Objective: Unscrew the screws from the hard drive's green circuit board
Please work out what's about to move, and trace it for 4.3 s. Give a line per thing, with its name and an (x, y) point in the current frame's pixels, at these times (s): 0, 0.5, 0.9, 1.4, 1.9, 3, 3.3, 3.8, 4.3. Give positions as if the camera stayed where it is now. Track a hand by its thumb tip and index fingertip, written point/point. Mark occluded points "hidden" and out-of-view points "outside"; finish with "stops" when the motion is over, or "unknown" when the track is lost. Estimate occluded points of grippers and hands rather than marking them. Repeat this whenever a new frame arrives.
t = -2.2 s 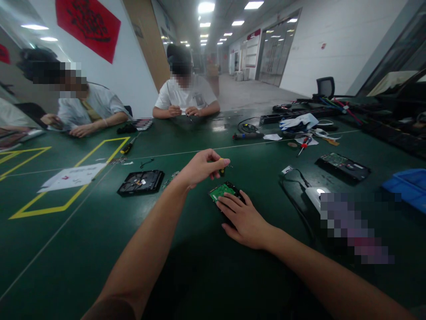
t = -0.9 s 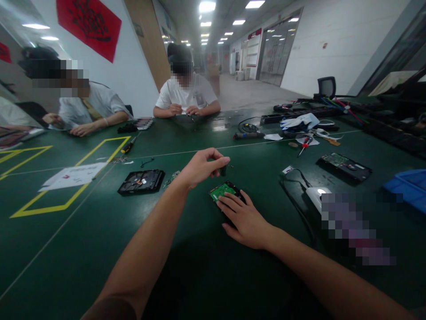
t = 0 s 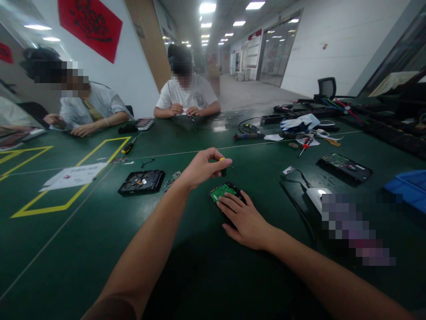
left hand: (231, 161)/(224, 163) (229, 160)/(231, 159) (232, 163)/(225, 161) (232, 164)/(233, 159) (224, 164)/(232, 156) (227, 166)/(235, 158) (231, 166)/(228, 159) (231, 168)/(237, 162) (235, 166)/(233, 162)

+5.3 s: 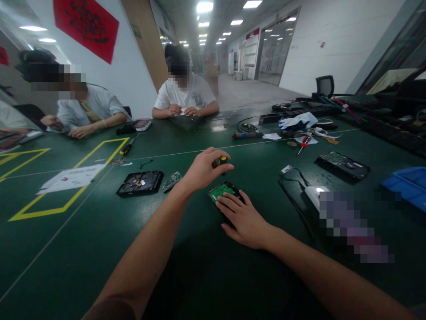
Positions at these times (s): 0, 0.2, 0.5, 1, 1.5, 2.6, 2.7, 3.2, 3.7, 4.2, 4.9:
left hand: (232, 166)/(231, 161) (227, 164)/(232, 157) (222, 164)/(232, 159) (223, 162)/(225, 156) (221, 164)/(231, 158) (224, 166)/(230, 157) (226, 165)/(230, 155) (227, 165)/(232, 158) (223, 164)/(231, 161) stops

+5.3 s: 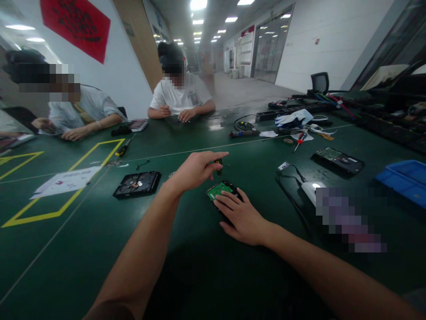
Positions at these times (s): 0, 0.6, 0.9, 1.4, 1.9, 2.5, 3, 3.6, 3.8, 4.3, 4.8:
left hand: (220, 165)/(230, 154) (217, 164)/(227, 155) (219, 164)/(230, 156) (217, 165)/(229, 157) (219, 164)/(229, 154) (220, 163)/(228, 151) (224, 165)/(229, 151) (217, 159)/(225, 146) (226, 162)/(226, 154) (224, 160)/(225, 152) (223, 162)/(226, 149)

